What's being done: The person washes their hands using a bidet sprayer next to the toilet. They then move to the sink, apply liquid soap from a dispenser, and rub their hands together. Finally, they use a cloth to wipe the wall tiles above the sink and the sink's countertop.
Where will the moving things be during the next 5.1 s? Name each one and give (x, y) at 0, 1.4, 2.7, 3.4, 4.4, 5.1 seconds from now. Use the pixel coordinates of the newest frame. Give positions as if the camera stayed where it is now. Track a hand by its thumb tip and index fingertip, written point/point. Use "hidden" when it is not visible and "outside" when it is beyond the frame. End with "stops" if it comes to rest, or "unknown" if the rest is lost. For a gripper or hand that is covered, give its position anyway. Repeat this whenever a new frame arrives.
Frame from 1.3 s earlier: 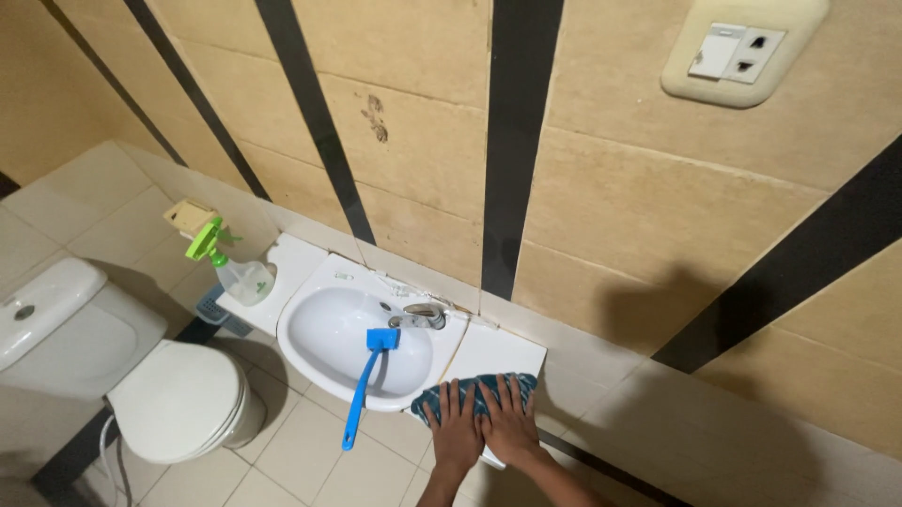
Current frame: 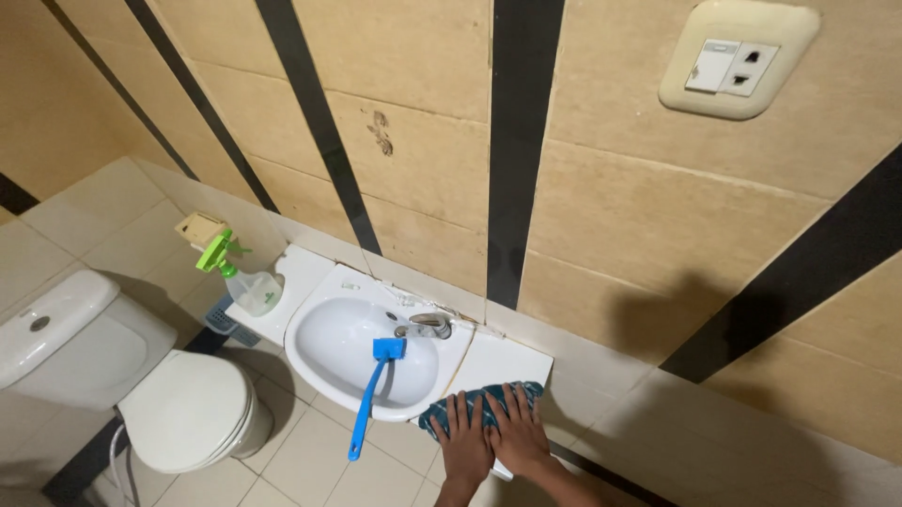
dark teal patterned cloth: (482, 404) (480, 397) (470, 396) (472, 401) (468, 393) (466, 393)
left hand: (488, 428)/(476, 398) (485, 421)/(474, 390) (471, 420)/(467, 389) (474, 423)/(470, 393) (469, 415)/(467, 386) (467, 415)/(464, 386)
right hand: (489, 427)/(490, 394) (486, 411)/(488, 380) (472, 412)/(478, 381) (474, 418)/(484, 389) (471, 416)/(478, 387) (467, 415)/(476, 384)

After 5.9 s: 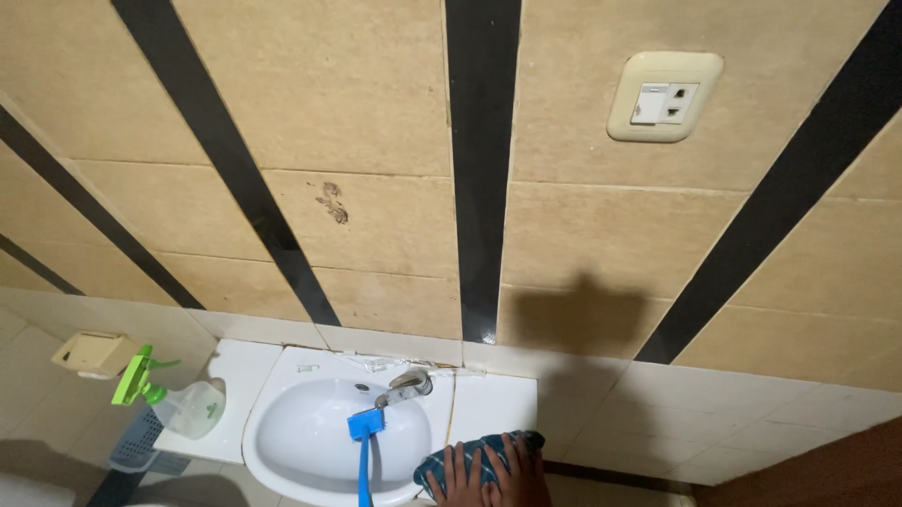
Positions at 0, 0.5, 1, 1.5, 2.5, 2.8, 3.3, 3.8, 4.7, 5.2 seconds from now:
dark teal patterned cloth: (479, 455) (479, 452) (478, 442) (480, 429) (478, 427) (479, 434) (486, 449) (483, 454) (483, 432) (480, 429)
left hand: (489, 474)/(476, 447) (487, 472)/(475, 443) (486, 469)/(475, 437) (486, 454)/(476, 422) (483, 451)/(473, 420) (487, 458)/(475, 429) (494, 475)/(481, 442) (490, 481)/(478, 449) (487, 457)/(478, 427) (484, 456)/(474, 425)
right hand: (488, 477)/(488, 443) (486, 473)/(489, 439) (488, 465)/(488, 428) (487, 451)/(491, 419) (486, 451)/(485, 417) (490, 464)/(489, 430) (495, 474)/(493, 438) (492, 482)/(491, 443) (491, 460)/(493, 425) (487, 454)/(488, 419)

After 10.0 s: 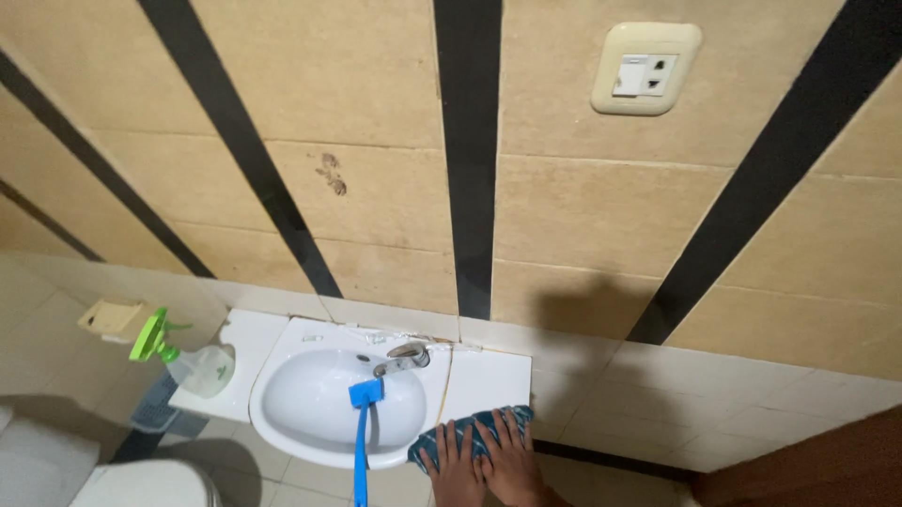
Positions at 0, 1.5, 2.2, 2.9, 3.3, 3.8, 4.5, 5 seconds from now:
dark teal patterned cloth: (471, 431) (468, 445) (473, 448) (475, 464) (467, 453) (466, 454) (468, 460) (467, 453)
left hand: (477, 457)/(464, 427) (480, 460)/(459, 437) (487, 469)/(466, 443) (492, 491)/(470, 464) (481, 476)/(460, 450) (481, 474)/(460, 449) (485, 484)/(462, 460) (482, 475)/(460, 451)
right hand: (483, 457)/(481, 424) (486, 461)/(471, 427) (491, 466)/(476, 431) (495, 486)/(478, 451) (485, 472)/(470, 438) (483, 472)/(470, 437) (489, 481)/(473, 447) (485, 472)/(470, 439)

